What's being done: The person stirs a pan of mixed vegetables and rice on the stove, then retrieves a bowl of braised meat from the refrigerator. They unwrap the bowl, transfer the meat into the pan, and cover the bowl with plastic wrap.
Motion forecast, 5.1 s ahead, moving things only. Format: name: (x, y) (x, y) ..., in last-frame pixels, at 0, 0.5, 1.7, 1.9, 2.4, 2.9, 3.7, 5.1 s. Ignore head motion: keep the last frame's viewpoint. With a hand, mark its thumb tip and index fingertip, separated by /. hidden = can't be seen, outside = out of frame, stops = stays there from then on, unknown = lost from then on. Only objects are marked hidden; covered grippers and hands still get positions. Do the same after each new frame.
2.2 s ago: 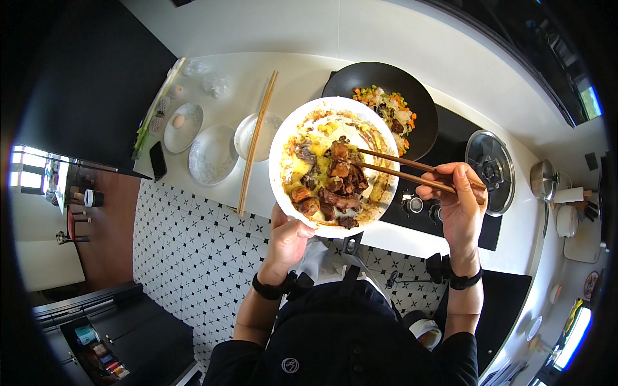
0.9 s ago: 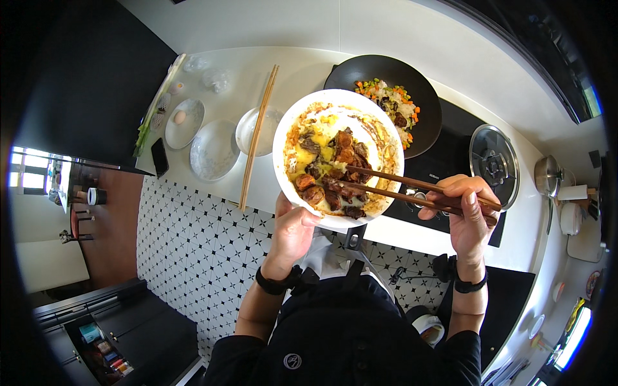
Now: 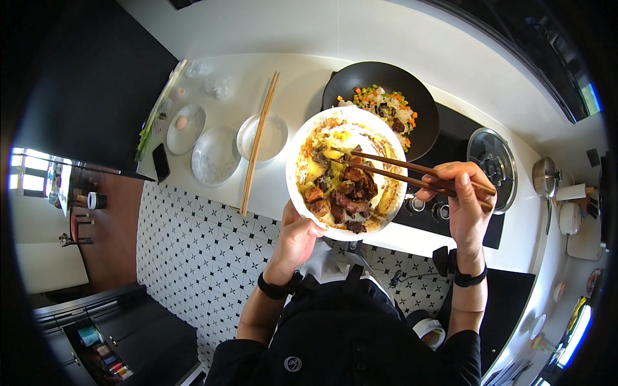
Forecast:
white bowl of braised meat: (347, 174) (347, 171) (341, 167) (343, 167) (326, 166) (340, 159) (341, 151) (310, 146)
pair of dark brown chopsticks: (420, 177) (385, 205) (440, 159) (434, 156) (435, 137) (460, 150) (447, 136) (424, 193)
left hand: (316, 230)/(321, 182) (321, 227)/(328, 186) (300, 214)/(305, 164) (301, 212)/(309, 167) (286, 214)/(293, 174) (310, 207)/(305, 162) (291, 182)/(301, 144) (275, 203)/(273, 156)
right hand: (464, 176)/(440, 175) (392, 228)/(388, 211) (471, 161)/(456, 157) (466, 159)/(451, 156) (451, 146)/(442, 139) (477, 154)/(465, 148) (487, 141)/(468, 137) (458, 198)/(443, 194)

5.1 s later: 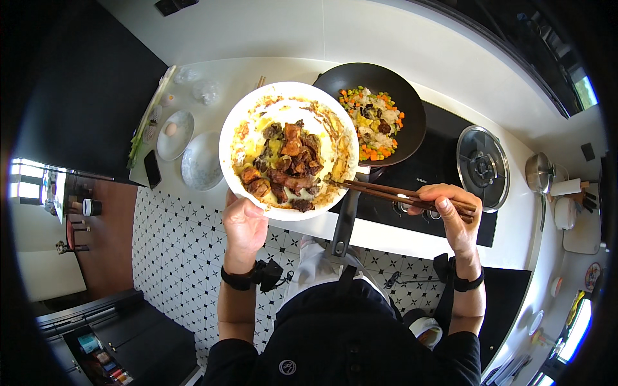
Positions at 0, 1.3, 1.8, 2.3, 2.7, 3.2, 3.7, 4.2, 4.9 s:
white bowl of braised meat: (289, 152) (297, 177) (311, 179) (266, 184) (249, 199) (239, 205) (246, 206) (264, 202) (295, 192)
pair of dark brown chopsticks: (404, 196) (409, 162) (411, 130) (407, 131) (404, 131) (367, 135) (405, 140) (404, 143) (407, 172)
left hand: (254, 209)/(253, 162) (229, 196)/(259, 165) (246, 185)/(267, 169) (218, 220)/(232, 190) (209, 241)/(218, 209) (203, 249)/(210, 217) (208, 250)/(216, 221) (226, 246)/(229, 212) (255, 242)/(263, 194)
right hand: (439, 200)/(423, 196) (437, 168)/(424, 164) (430, 134)/(418, 132) (416, 125)/(407, 127) (407, 132)/(406, 129) (371, 133)/(368, 134) (413, 130)/(408, 132) (406, 137)/(398, 138) (468, 172)/(443, 171)

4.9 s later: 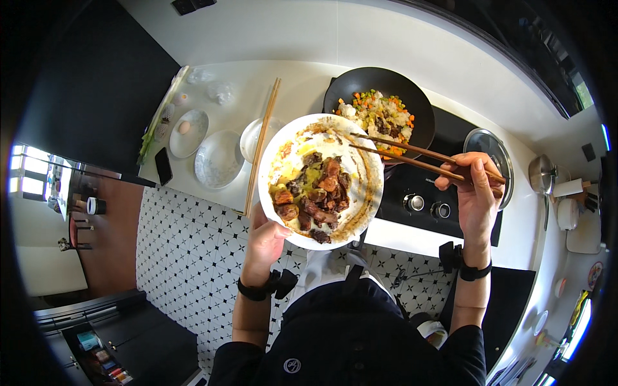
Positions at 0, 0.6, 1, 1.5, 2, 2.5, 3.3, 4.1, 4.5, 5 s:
white bowl of braised meat: (322, 181) (336, 181) (344, 187) (337, 188) (340, 183) (339, 181) (336, 185) (341, 191) stops
pair of dark brown chopsticks: (427, 161) (418, 171) (416, 162) (399, 176) (392, 184) (383, 176) (402, 184) (388, 181) (411, 163) (391, 168)
left hand: (282, 230)/(289, 184) (299, 228)/(310, 184) (308, 228)/(322, 188) (297, 229)/(314, 191) (299, 224)/(316, 187) (303, 221)/(317, 186) (304, 227)/(317, 188) (300, 229)/(318, 194) (306, 226)/(321, 191) (303, 226)/(321, 189)
right hand: (479, 160)/(458, 160) (457, 151)/(441, 164) (428, 136)/(422, 156) (433, 152)/(419, 167) (425, 172)/(408, 179) (424, 163)/(405, 171) (425, 174)/(414, 180) (425, 165)/(408, 173) (446, 152)/(426, 156) (429, 149)/(411, 159)

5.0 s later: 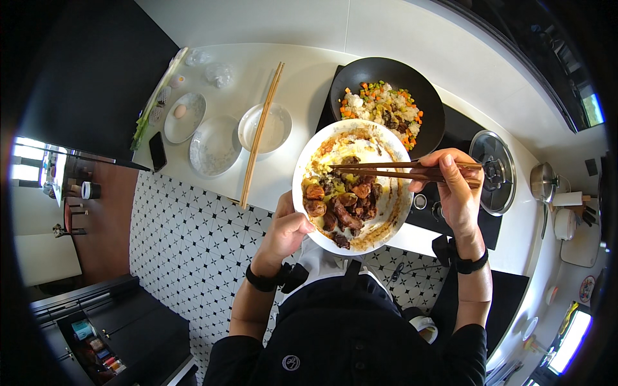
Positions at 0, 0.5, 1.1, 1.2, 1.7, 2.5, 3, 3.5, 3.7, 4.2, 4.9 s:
white bowl of braised meat: (352, 186) (355, 188) (354, 177) (357, 178) (354, 178) (299, 174) (313, 175) (325, 166) (329, 166) (337, 167) (329, 164)
pair of dark brown chopsticks: (407, 170) (437, 177) (406, 196) (412, 191) (412, 183) (414, 140) (431, 140) (437, 195) (436, 201) (439, 186) (434, 181)
left hand: (306, 226)/(327, 186) (312, 227)/(332, 187) (312, 219)/(328, 182) (314, 219)/(330, 183) (313, 218)/(329, 183) (261, 217)/(265, 182) (270, 224)/(271, 178) (277, 224)/(278, 175) (278, 224)/(283, 176) (285, 223)/(290, 173) (276, 222)/(284, 173)
right hand: (450, 154)/(429, 162) (461, 162)/(446, 169) (448, 195)/(425, 193) (454, 192)/(431, 190) (449, 182)/(428, 181) (412, 143)/(413, 140) (457, 155)/(446, 149) (487, 202)/(467, 198) (479, 213)/(457, 207) (484, 192)/(464, 191) (487, 190)/(465, 189)

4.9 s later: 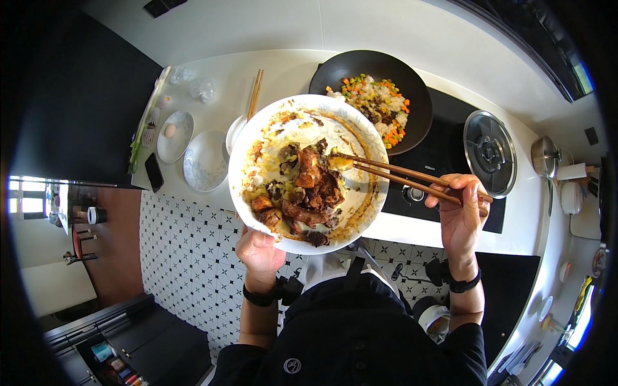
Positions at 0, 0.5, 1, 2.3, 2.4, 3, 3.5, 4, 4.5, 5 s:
white bowl of braised meat: (309, 174) (311, 173) (304, 172) (304, 174) (304, 173) (302, 163) (300, 159) (285, 167) (257, 178) (216, 198)
pair of dark brown chopsticks: (417, 179) (419, 180) (425, 182) (422, 186) (427, 185) (440, 129) (412, 217) (368, 238) (370, 227) (325, 225)
left hand: (262, 238)/(266, 188) (268, 238)/(266, 186) (262, 236)/(265, 190) (259, 249)/(257, 192) (259, 247)/(259, 191) (264, 222)/(265, 184) (269, 220)/(264, 185) (264, 222)/(260, 195) (240, 235)/(237, 206) (208, 255)/(201, 224)
right hand: (477, 184)/(452, 185) (476, 192)/(452, 191) (486, 198)/(462, 192) (486, 190)/(463, 191) (490, 188)/(467, 189) (476, 141)/(458, 134) (454, 233)/(437, 226) (369, 264)/(373, 250) (406, 243)/(392, 235) (396, 258)/(373, 244)

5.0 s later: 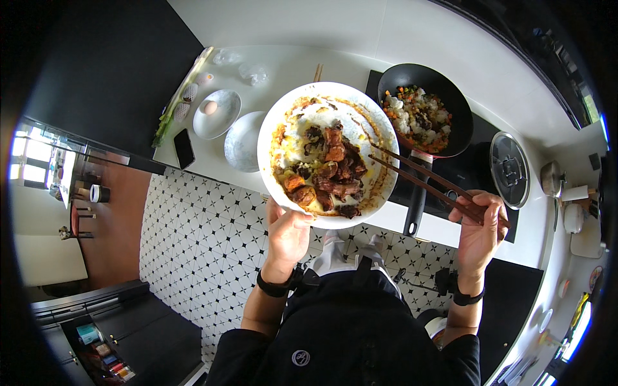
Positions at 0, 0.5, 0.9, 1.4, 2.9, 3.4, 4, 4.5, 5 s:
white bowl of braised meat: (328, 155) (322, 153) (329, 151) (337, 144) (394, 146) (394, 135) (391, 115) (351, 130) (313, 151)
pair of dark brown chopsticks: (437, 187) (425, 171) (433, 178) (442, 181) (491, 195) (470, 171) (478, 120) (456, 133) (461, 137)
left hand: (302, 217)/(301, 183) (290, 214)/(290, 171) (296, 212)/(297, 169) (302, 208)/(302, 163) (366, 206)/(364, 164) (372, 182)/(365, 151) (380, 147)/(367, 124) (327, 174)/(321, 148) (281, 202)/(279, 172)
right hand: (495, 207)/(475, 201) (484, 183)/(464, 179) (487, 190)/(469, 185) (495, 185)/(477, 184) (510, 215)/(497, 202) (474, 201)/(480, 183) (483, 128)/(480, 122) (457, 139)/(457, 133) (462, 131)/(458, 129)

